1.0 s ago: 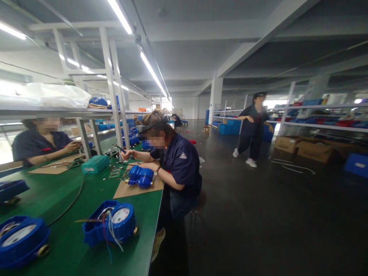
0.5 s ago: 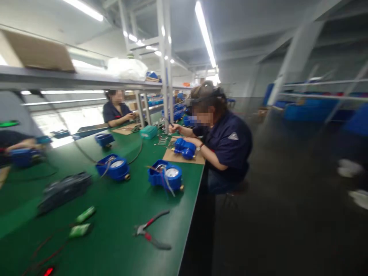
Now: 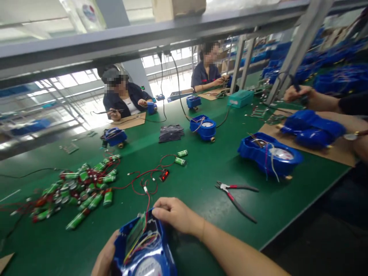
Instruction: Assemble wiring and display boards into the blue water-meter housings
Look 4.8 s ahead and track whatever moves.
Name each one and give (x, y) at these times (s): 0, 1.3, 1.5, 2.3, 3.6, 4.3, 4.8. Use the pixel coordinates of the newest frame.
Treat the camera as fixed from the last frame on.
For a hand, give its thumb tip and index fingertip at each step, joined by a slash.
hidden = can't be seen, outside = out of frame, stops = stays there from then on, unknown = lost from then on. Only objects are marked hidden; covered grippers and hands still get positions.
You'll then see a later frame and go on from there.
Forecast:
left hand: (116, 235)/(128, 226) (116, 235)/(133, 224) (117, 235)/(133, 223) (115, 236)/(131, 223) (115, 236)/(131, 224) (104, 240)/(124, 227) (105, 233)/(127, 224)
right hand: (151, 213)/(154, 217) (151, 212)/(153, 217) (151, 212)/(153, 217) (151, 212)/(153, 218) (152, 211)/(153, 217) (156, 203)/(160, 219) (162, 191)/(158, 207)

